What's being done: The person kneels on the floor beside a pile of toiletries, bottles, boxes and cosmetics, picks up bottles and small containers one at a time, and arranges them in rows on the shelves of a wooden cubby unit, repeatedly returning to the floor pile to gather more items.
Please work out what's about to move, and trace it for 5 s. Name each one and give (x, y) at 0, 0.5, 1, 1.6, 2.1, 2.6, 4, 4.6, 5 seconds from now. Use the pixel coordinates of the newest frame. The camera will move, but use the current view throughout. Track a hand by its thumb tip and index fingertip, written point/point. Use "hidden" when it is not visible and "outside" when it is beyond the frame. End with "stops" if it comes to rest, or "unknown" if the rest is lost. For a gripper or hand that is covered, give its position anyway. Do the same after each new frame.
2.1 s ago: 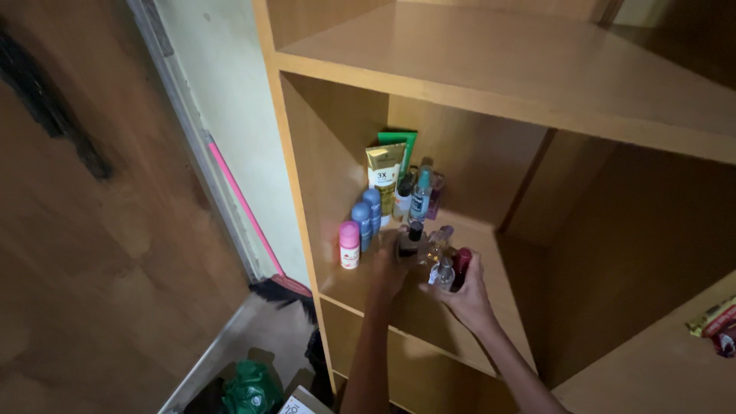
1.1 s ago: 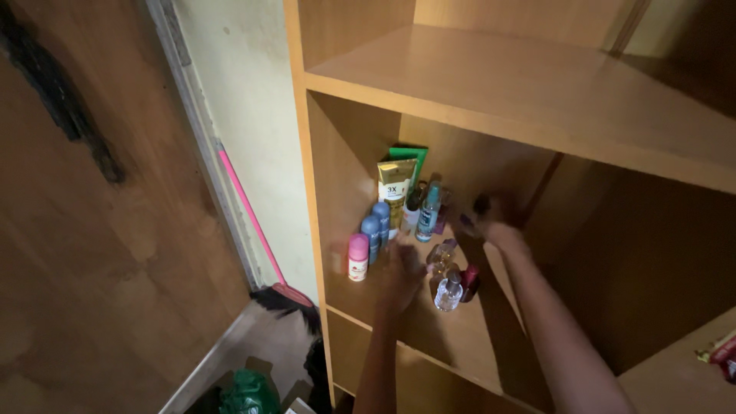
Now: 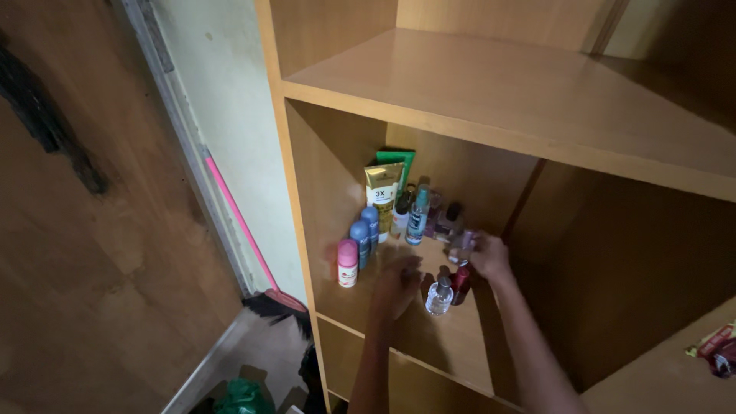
small pale pink perfume bottle: (462, 247) (469, 238) stops
red perfume bottle: (461, 284) (461, 284) (461, 284) (493, 250) (502, 233) (504, 224) (494, 231) stops
clear perfume bottle with gray cap: (439, 296) (439, 296) (439, 296) (439, 296) (439, 296) (439, 296) (445, 296) (514, 256) (523, 243)
left hand: (419, 274)/(418, 260) (420, 274)/(418, 266) (419, 276)/(419, 266) (418, 273)/(419, 264) (423, 268)/(428, 264) (422, 257)/(426, 250) (415, 261)/(420, 256) (414, 267)/(418, 261) (416, 268)/(421, 262)
right hand: (453, 251)/(464, 237) (463, 243)/(485, 234) (472, 298)/(469, 271) (467, 251)/(488, 250) (489, 239)/(497, 230) (495, 233)/(508, 218) (430, 296)/(444, 276) (498, 258)/(515, 253) (507, 246)/(527, 235)

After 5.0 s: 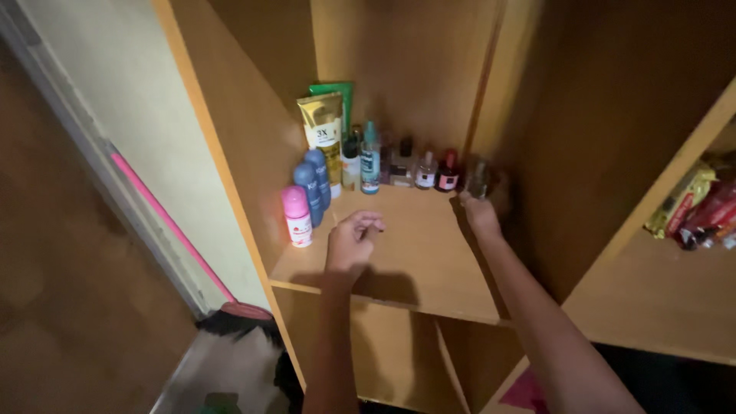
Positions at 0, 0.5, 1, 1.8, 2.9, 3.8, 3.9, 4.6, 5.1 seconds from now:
left hand: (375, 225)/(379, 217) (374, 224)/(379, 216) (375, 223)/(381, 216) (356, 299)/(364, 286) outside outside outside outside outside
right hand: (463, 192)/(479, 178) (469, 187)/(491, 173) (461, 187)/(472, 179) (441, 222)/(451, 203) outside outside outside outside outside

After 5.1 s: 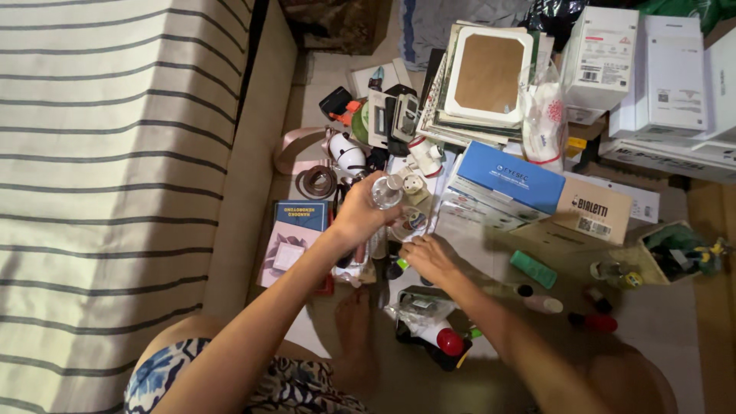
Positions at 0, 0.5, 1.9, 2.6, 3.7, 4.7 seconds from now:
round clear bottle with silver cap: (388, 191) (391, 189) (385, 215) (413, 205) hidden hidden
small lime green bottle: (403, 263) (458, 219) (456, 226) (456, 226) hidden hidden
left hand: (405, 210)/(398, 192) (407, 208)/(403, 190) (404, 237)/(398, 217) (427, 230)/(422, 210) unknown
right hand: (411, 259)/(402, 255) (461, 230)/(461, 212) (393, 297)/(393, 269) (395, 295)/(391, 270) unknown

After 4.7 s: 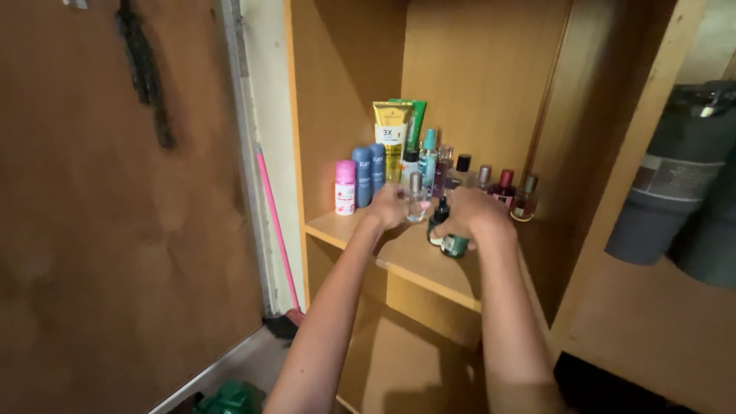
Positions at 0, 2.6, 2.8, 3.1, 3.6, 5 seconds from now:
round clear bottle with silver cap: (415, 199) hidden hidden (494, 198) (494, 198) (576, 200)
dark green dropper bottle: (455, 239) hidden (489, 221) (479, 229) (479, 224) (477, 219)
dark green dropper bottle: (438, 223) hidden (490, 219) (477, 223) (476, 213) (478, 213)

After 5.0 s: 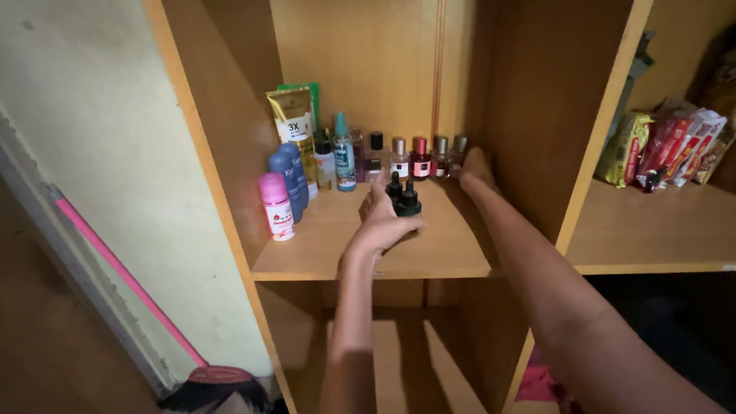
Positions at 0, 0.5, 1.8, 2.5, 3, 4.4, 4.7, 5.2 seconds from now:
dark green dropper bottle: (408, 201) (409, 202) hidden (477, 168) hidden hidden hidden hidden
dark green dropper bottle: (394, 193) (392, 196) (401, 199) (405, 199) (461, 176) hidden hidden hidden
left hand: (421, 224)/(379, 172) (395, 215)/(386, 182) (405, 213)/(394, 185) (404, 217)/(387, 186) (404, 210)/(396, 192) (330, 407)/(323, 401) outside outside
right hand: (452, 159)/(459, 154) (406, 230)/(409, 198) (457, 148)/(473, 138) (389, 209)/(393, 176) (453, 164)/(446, 163) (380, 390)/(371, 379) outside outside

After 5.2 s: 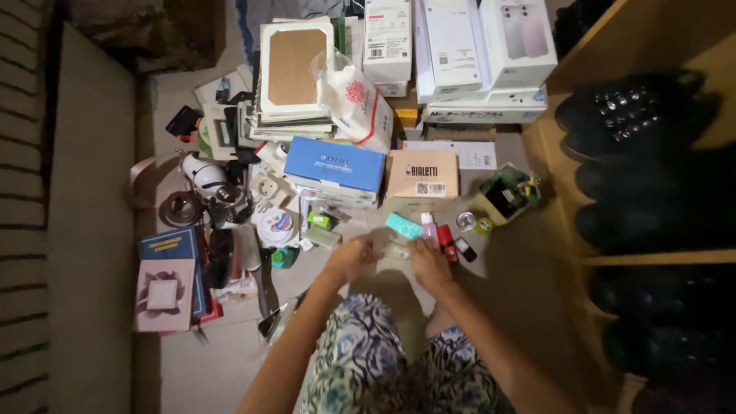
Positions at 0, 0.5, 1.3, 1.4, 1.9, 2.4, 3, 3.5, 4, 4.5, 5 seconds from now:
small dark bottle with black cap: (466, 248) (465, 248) (423, 248) (418, 248) (410, 246) (373, 244) (376, 241) (386, 231) outside hidden hidden
clear perfume bottle with red-and-white label: (466, 221) (466, 221) (468, 227) (468, 226) (436, 239) (392, 255) (392, 253) (401, 244) outside hidden hidden
lilac bottle with white cap: (429, 230) (429, 230) (429, 230) (429, 230) (429, 230) (444, 229) (415, 238) (430, 236) outside hidden hidden
left hand: (377, 260)/(378, 250) (416, 256)/(423, 245) (424, 265)/(424, 247) (419, 264)/(418, 248) (430, 270)/(410, 240) (403, 264)/(385, 242) (403, 261)/(386, 237) (416, 254)/(397, 233) outside unknown
right hand: (413, 251)/(410, 246) (468, 266)/(467, 243) (463, 241)/(486, 226) (457, 238)/(481, 221) (429, 251)/(443, 231) (437, 240)/(449, 234) (419, 247)/(420, 226) (427, 241)/(430, 227) outside unknown

